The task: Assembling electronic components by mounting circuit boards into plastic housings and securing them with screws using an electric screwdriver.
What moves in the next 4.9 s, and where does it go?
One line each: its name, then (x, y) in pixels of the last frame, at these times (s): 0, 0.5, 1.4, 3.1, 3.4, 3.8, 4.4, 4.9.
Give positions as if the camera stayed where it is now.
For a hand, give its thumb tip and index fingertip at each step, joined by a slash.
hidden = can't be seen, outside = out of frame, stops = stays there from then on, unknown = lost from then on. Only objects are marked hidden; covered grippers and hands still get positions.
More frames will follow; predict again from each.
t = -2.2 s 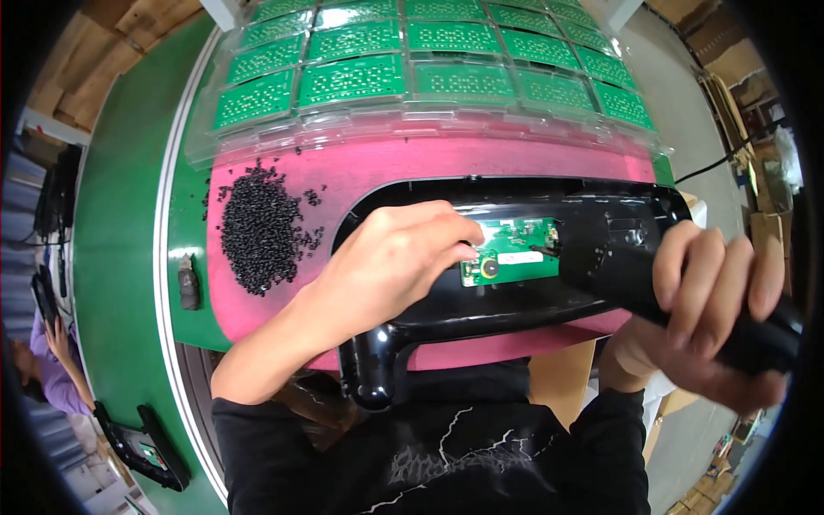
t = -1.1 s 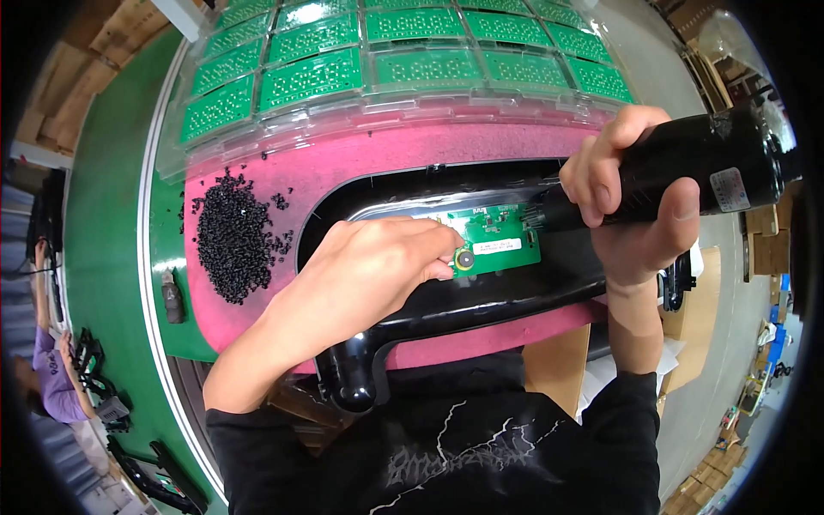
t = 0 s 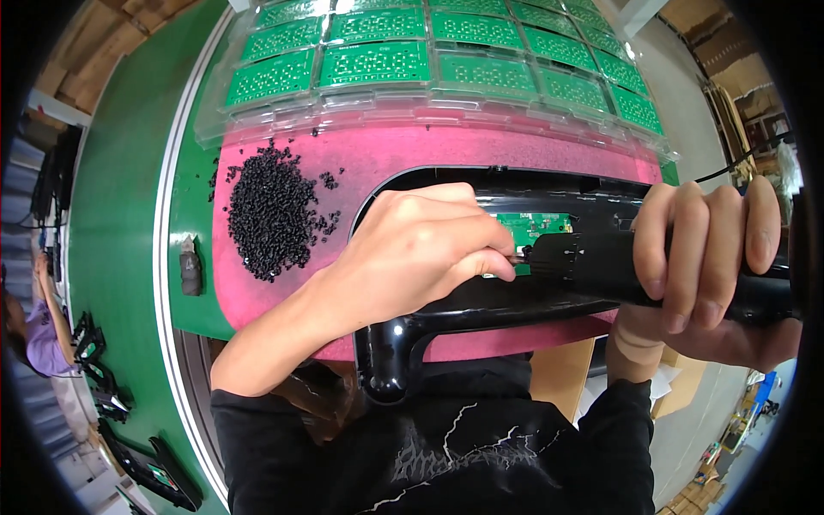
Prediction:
black electric screwdriver: (669, 270) (659, 259) (648, 209) (654, 282) (647, 281) (664, 301) (666, 330) (686, 286)
left hand: (497, 267)/(495, 245) (497, 253)/(504, 231) (484, 216)/(484, 207) (489, 240)/(491, 223) (483, 251)/(467, 241) (500, 277)/(499, 255) (498, 300)/(500, 269) (501, 300)/(519, 221)
right hand: (774, 367)/(755, 248) (765, 374)/(728, 226) (706, 234)/(608, 157) (644, 400)/(594, 264) (679, 378)/(608, 246) (740, 432)/(744, 302) (734, 446)/(752, 335) (742, 328)/(697, 247)

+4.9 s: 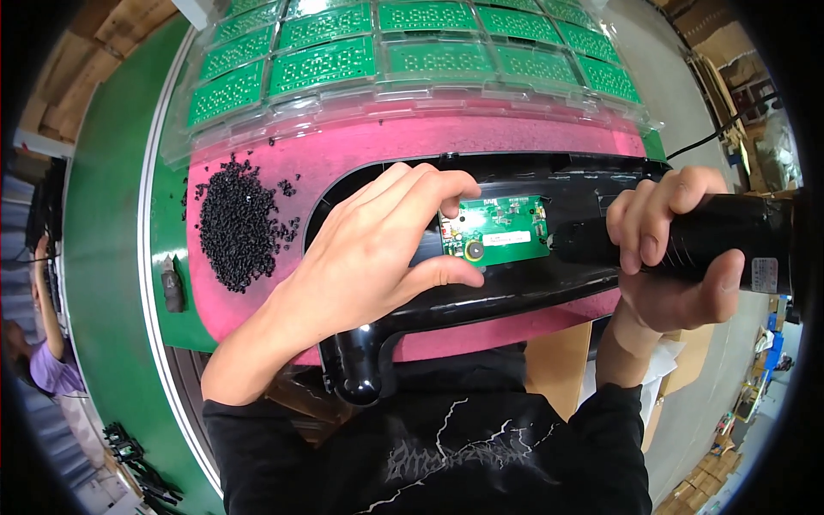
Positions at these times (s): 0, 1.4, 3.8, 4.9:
black electric screwdriver: (676, 238) (676, 206) (619, 126) (619, 126)
black plastic housing: (489, 247) (501, 231) hidden (86, 378)
black plastic housing: hidden hidden (674, 329) (523, 240)
left hand: (466, 283)/(468, 194) (411, 192)/(429, 154) (487, 298)/(459, 200) (405, 211)/(410, 148)
right hand: (750, 268)/(676, 186) (724, 217)/(638, 153) (692, 343)/(689, 341) (563, 64)/(545, 18)

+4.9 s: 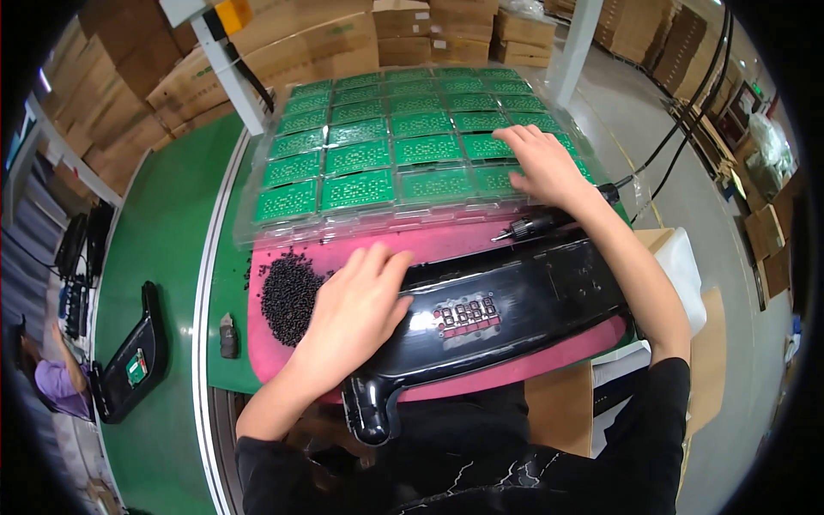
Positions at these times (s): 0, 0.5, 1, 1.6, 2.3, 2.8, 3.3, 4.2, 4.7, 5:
black electric screwdriver: (554, 219) (554, 219) (554, 219) (554, 219) (554, 219) (554, 219) (572, 214) (532, 226) (535, 241) (520, 239)
green circuit board: (489, 147) (486, 136) (471, 248) (471, 329) (464, 311) (466, 311) (468, 301) stops
left hand: (398, 295)/(399, 256) (406, 281)/(410, 261) (428, 303)/(423, 232) (424, 359)/(440, 302) (429, 347)/(427, 295) (428, 344)/(426, 291) (329, 277)/(328, 262) (419, 282)/(422, 265) (428, 289)/(429, 272) (432, 293)/(430, 268)
right hand: (519, 175)/(501, 141) (499, 152)/(479, 102) (487, 284)/(492, 187) (522, 349)/(514, 297) (511, 328)/(501, 276) (515, 328)/(501, 273) (602, 194)/(602, 176) (595, 159)/(537, 141) (626, 180)/(575, 151) (606, 177)/(544, 153)

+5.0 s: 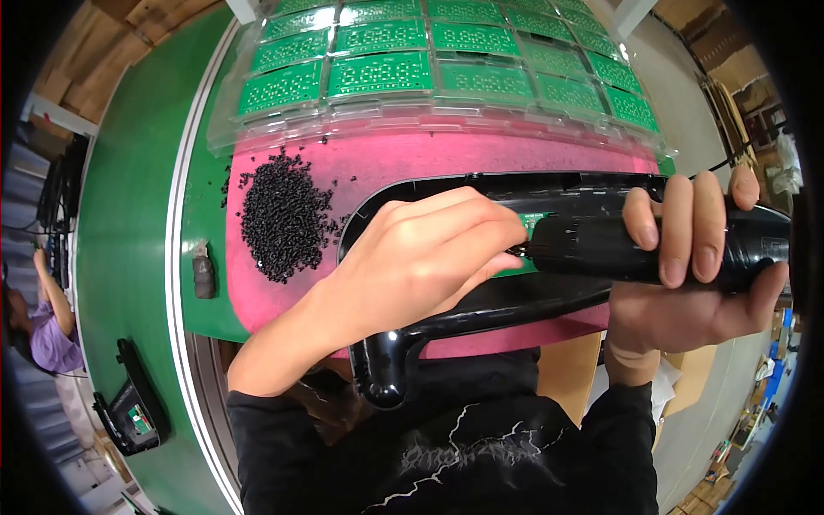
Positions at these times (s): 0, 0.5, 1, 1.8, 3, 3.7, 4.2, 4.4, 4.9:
black electric screwdriver: (657, 248) (687, 211) (672, 180) (659, 250) (644, 256) (603, 171) (628, 258) (635, 281) (627, 303)
left hand: (502, 261)/(508, 231) (487, 254)/(484, 240) (471, 275)/(467, 257) (494, 266)/(483, 249) (461, 244)/(453, 234) (445, 233)/(438, 221) (471, 253)/(468, 240) (481, 261)/(480, 244) (472, 240)/(462, 233)
right hand: (781, 273)/(742, 184) (745, 203)/(689, 149) (716, 160)/(659, 134) (784, 261)/(738, 186) (770, 360)/(737, 212) (605, 188)/(530, 129) (783, 345)/(739, 204) unknown

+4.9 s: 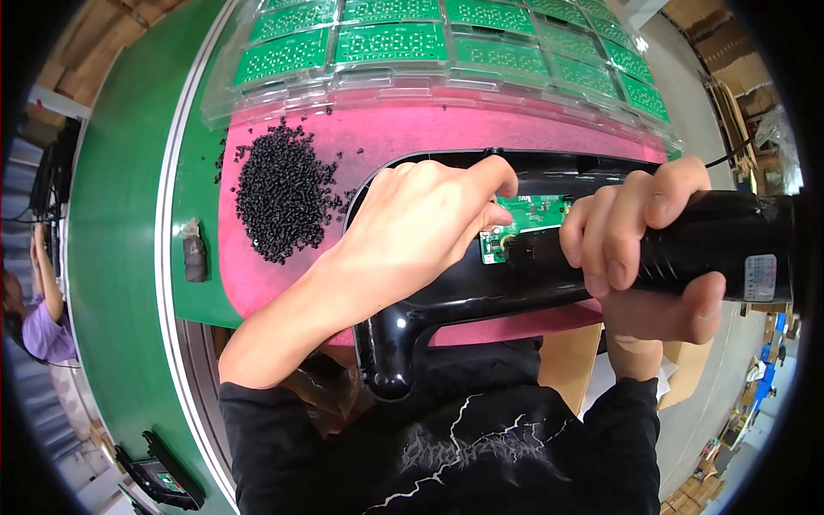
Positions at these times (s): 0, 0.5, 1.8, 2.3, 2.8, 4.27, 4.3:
black electric screwdriver: (657, 247) (649, 249) (690, 239) (693, 256) (689, 230) (619, 128) (619, 128)
left hand: (496, 206)/(486, 200) (494, 213)/(477, 200) (502, 241)/(510, 222) (493, 237)/(503, 222) (480, 191)/(497, 164) (91, 265)/(85, 247) (89, 262)/(83, 245)
right hand: (731, 294)/(655, 189) (689, 324)/(612, 189) (750, 268)/(701, 196) (747, 292)/(703, 215) (729, 255)/(675, 188) (603, 257)/(609, 281) (602, 256)/(606, 278)

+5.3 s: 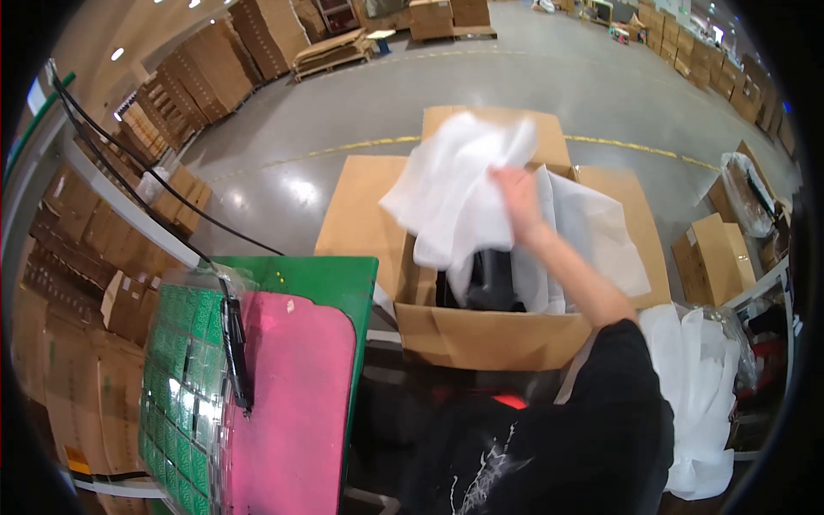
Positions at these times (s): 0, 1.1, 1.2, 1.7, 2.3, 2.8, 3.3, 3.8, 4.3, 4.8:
white foam wrapping sheets: (461, 193) (576, 217) (571, 221) (569, 246) (518, 225) (548, 260) (508, 302) (563, 295) (622, 406) (628, 413)
left hand: outside (444, 399)/(448, 388) (435, 387)/(441, 379) (484, 344)/(464, 295) (502, 328)/(467, 276) (484, 311)/(439, 263) (520, 338)/(515, 301) (508, 351)/(514, 331) (479, 345)/(482, 337) (486, 368)/(489, 361)
right hand: (480, 170)/(479, 186) (583, 277)/(597, 262) (578, 282)/(593, 273) (526, 288)/(527, 273) (534, 277)/(552, 243) (566, 270)/(580, 241) (609, 312)/(622, 288) (579, 305)/(588, 282) (571, 314)/(577, 293) (555, 323)/(557, 305)

